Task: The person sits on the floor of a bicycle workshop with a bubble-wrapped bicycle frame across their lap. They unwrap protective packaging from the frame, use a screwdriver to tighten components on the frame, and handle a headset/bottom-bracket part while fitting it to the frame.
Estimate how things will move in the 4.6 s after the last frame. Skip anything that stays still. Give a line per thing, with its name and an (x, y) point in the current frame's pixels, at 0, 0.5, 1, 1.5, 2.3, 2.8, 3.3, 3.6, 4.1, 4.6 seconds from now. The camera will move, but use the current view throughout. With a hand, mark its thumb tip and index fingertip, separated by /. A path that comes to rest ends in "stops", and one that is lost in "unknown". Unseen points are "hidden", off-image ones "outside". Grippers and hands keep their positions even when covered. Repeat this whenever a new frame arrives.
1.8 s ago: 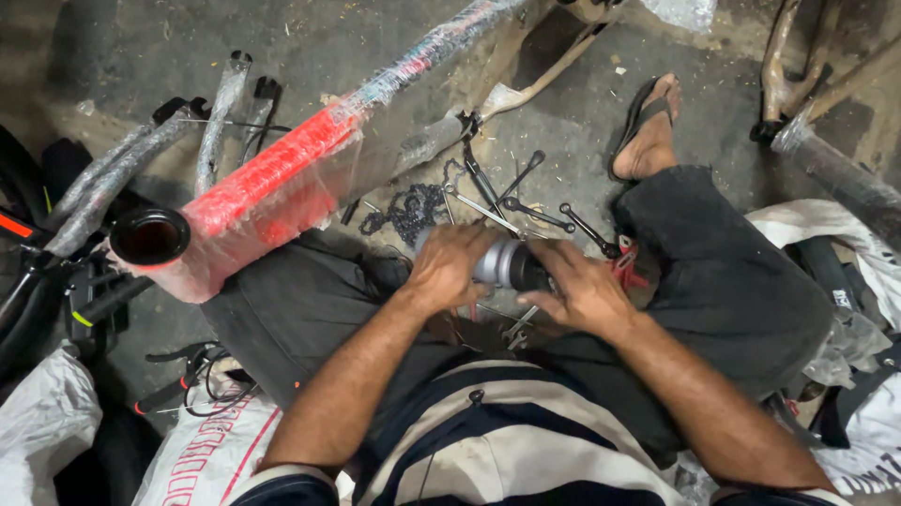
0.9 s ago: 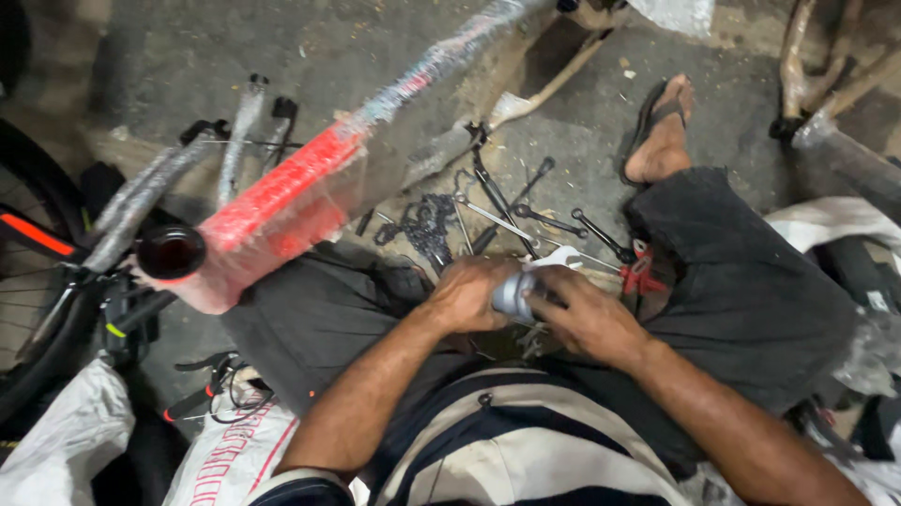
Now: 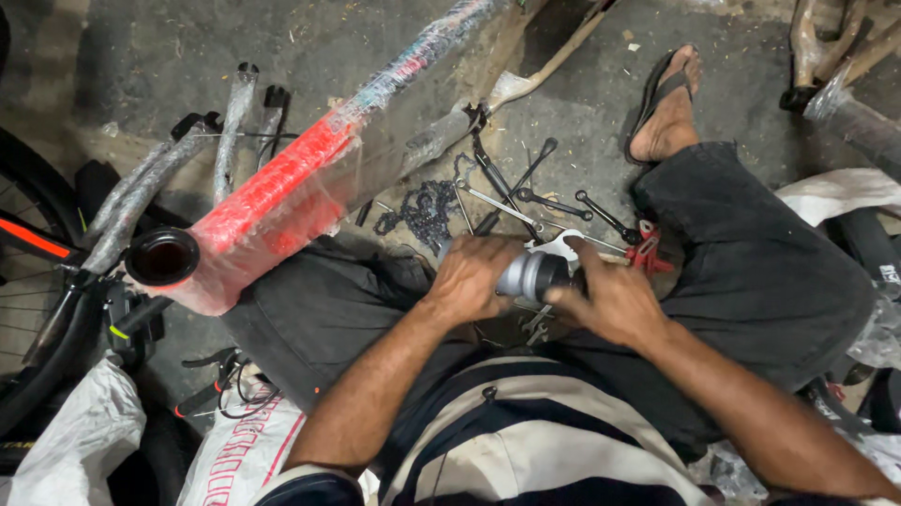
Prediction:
grey water bottle with black cap: (515, 273) (519, 272) (555, 262) (563, 266) outside hidden hidden hidden hidden hidden
black bottle cage: hidden hidden hidden hidden (555, 179) (545, 165) (612, 207) (559, 164) (511, 100) (466, 58)
left hand: (508, 298)/(520, 247) (517, 302)/(534, 249) (548, 291)/(564, 237) (549, 297)/(578, 242) (559, 213)/(543, 146) (541, 198)/(540, 148) (589, 205)/(598, 173) (512, 158)/(542, 120) (512, 106)/(500, 94) (484, 64)/(463, 41)
right hand: (553, 293)/(567, 239) (549, 294)/(571, 258) (573, 291)/(592, 243) (589, 291)/(601, 252) outside (784, 364)/(802, 366) (681, 188)/(657, 163) (568, 177)/(562, 172) (595, 45)/(593, 35) (528, 17)/(527, 10)

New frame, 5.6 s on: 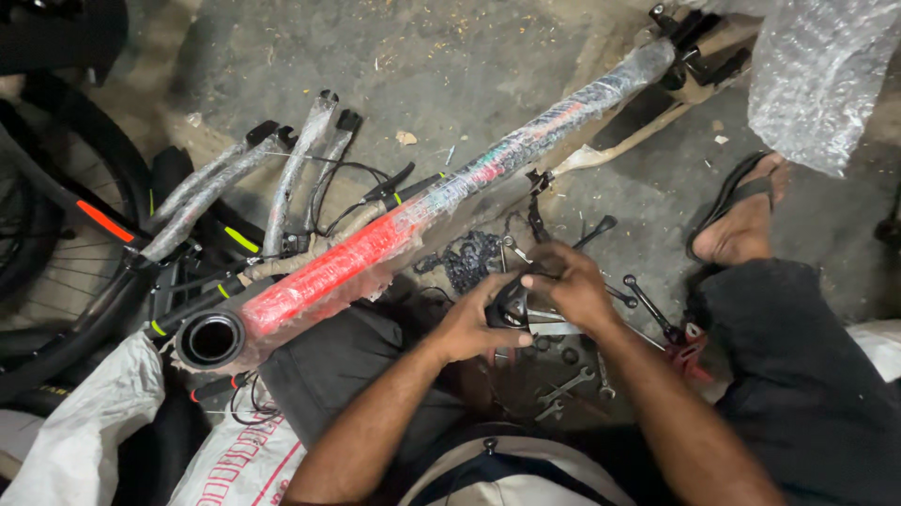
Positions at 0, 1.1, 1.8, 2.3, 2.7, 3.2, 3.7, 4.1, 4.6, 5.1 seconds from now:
black bottle cage: (510, 302) (519, 243) (487, 140) (510, 185) (510, 184) (505, 181) (489, 180) stops
red-handled screwdriver: (656, 374) (656, 374) (656, 374) (656, 374) (656, 374) (656, 374) (656, 374) (652, 332) (647, 277) (609, 278)
left hand: (524, 342)/(518, 278) (541, 252)/(534, 230) (519, 150)/(497, 126) (517, 200)/(496, 174) (511, 207)/(491, 177) (515, 201)/(488, 173) (500, 201)/(468, 165) (493, 202)/(467, 164) (511, 197)/(484, 154) (504, 204)/(471, 172)
right hand: (528, 282)/(532, 259) (547, 170)/(544, 164) (517, 178)/(513, 174) (519, 182)/(514, 179) (523, 178)/(517, 181) (522, 179)/(518, 181) (593, 207)/(602, 196) (642, 333)/(645, 325) (662, 255)/(671, 249) (664, 306)/(643, 264)

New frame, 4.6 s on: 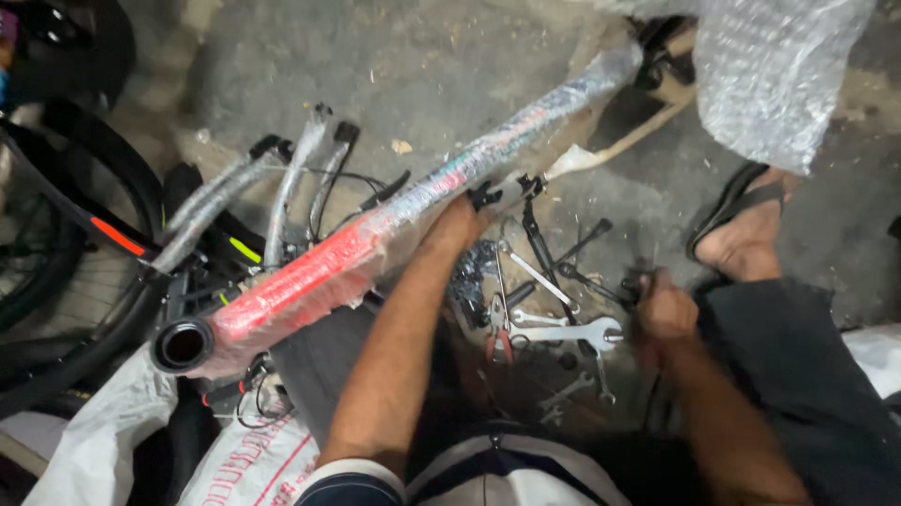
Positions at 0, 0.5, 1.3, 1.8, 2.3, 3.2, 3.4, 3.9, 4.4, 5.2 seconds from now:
red-handled screwdriver: (650, 281) (622, 278) (625, 121) (616, 117) stops
left hand: (495, 212)/(468, 170) (488, 218)/(457, 187) (489, 219)/(462, 182) (495, 209)/(461, 159) (491, 215)/(460, 169) (497, 207)/(459, 157) (491, 217)/(462, 188) (492, 212)/(467, 172) (496, 207)/(471, 167) (494, 216)/(465, 175)
right hand: (646, 266)/(656, 259) (640, 319)/(619, 277) (646, 111)/(671, 98) (636, 98)/(658, 92) (629, 100)/(672, 83) (650, 111)/(669, 76) (642, 101)/(669, 60) (638, 109)/(658, 68) (658, 115)/(673, 78) (646, 116)/(667, 68)

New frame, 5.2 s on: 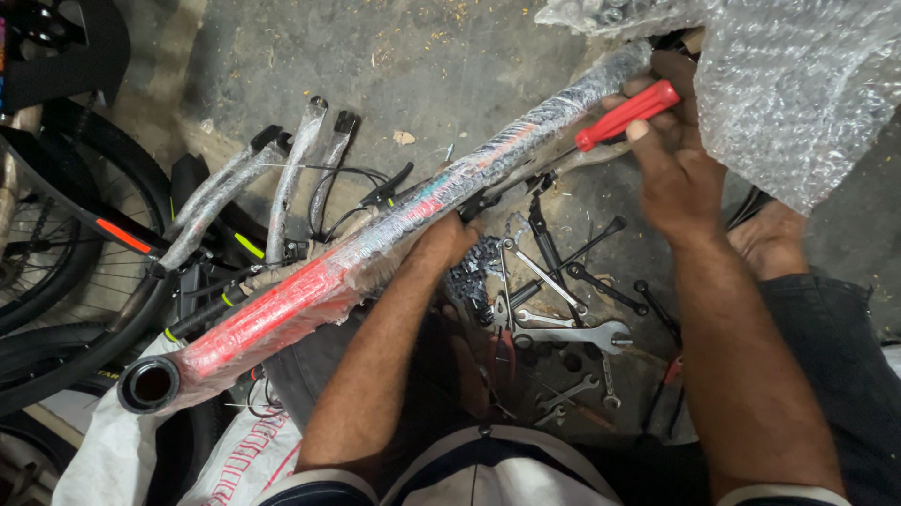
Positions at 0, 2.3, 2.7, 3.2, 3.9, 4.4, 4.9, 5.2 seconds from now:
black bottle cage: (476, 205) (462, 193) (470, 198) stops
red-handled screwdriver: (581, 142) (565, 125) (578, 128) (581, 129) (582, 131) (582, 136) stops
right hand: (635, 129)/(661, 74) (588, 116)/(612, 87) (613, 92)/(655, 58) (612, 102)/(643, 82) (632, 114)/(635, 91) (632, 121)/(663, 63) (632, 126)/(635, 87) (627, 130)/(619, 107)

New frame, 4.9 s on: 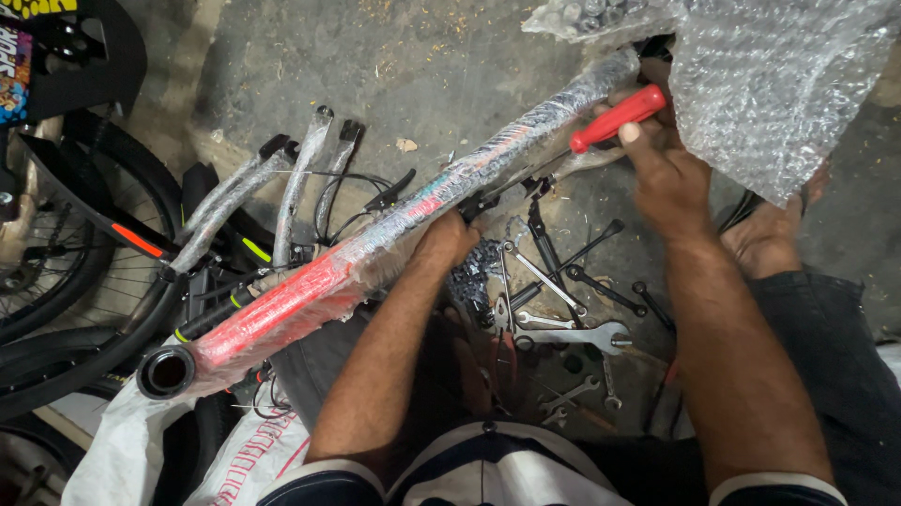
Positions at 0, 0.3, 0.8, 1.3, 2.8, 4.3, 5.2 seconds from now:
red bicycle frame wrapped in plastic: (422, 207) (422, 207) (422, 207) (422, 207) (402, 185) (402, 315) (426, 305)
black bottle cage: (477, 204) (478, 204) (478, 204) (477, 205) (478, 184) (478, 184) (456, 181)
red-handled screwdriver: (576, 143) (575, 145) (574, 151) (576, 141) (649, 176) (513, 299) (465, 253)
left hand: (487, 220)/(451, 187) (484, 223)/(453, 189) (484, 226)/(453, 197) (483, 223)/(452, 184) (378, 214)/(369, 178) (365, 295)/(364, 268) (429, 226)/(407, 168)
right hand: (627, 132)/(630, 94) (623, 136)/(614, 113) (629, 143)/(645, 84) (633, 119)/(650, 80) (726, 204)/(739, 174) (535, 344)/(530, 283) (488, 294)/(476, 241)

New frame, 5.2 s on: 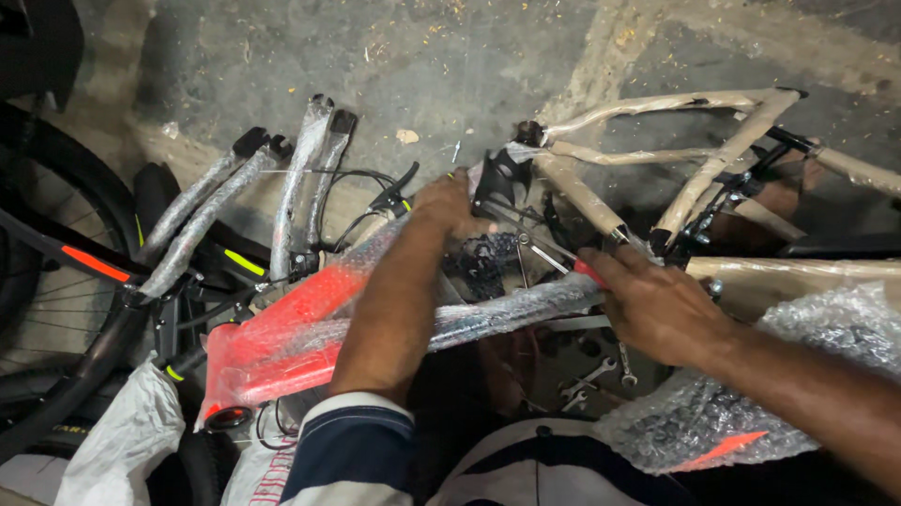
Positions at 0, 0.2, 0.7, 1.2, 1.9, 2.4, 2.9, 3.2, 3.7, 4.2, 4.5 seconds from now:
black bottle cage: (498, 180) (492, 170) (491, 167) (508, 187) (511, 190) (502, 209) stops
red-handled screwdriver: (580, 264) (579, 260) (585, 251) (590, 244) (591, 246) (598, 241) (603, 230) (594, 242) (591, 235) (589, 236) (590, 244)
left hand: (496, 231)/(458, 170) (498, 226)/(456, 170) (498, 220)/(457, 172) (498, 217)/(454, 169) (499, 217)/(454, 162) (489, 206)/(468, 166) (474, 210)/(495, 191) (478, 211)/(494, 192) (481, 211)/(494, 189) (482, 210)/(493, 188) (469, 208)/(493, 188)
right hand: (617, 306)/(589, 251) (613, 292)/(581, 239) (608, 278)/(592, 233) (613, 274)/(595, 229) (604, 260)/(597, 246) (610, 254)/(606, 239) (625, 250)/(616, 223) (607, 267)/(608, 235) (633, 268)/(604, 232) (636, 268)/(597, 229) (614, 263)/(603, 234)

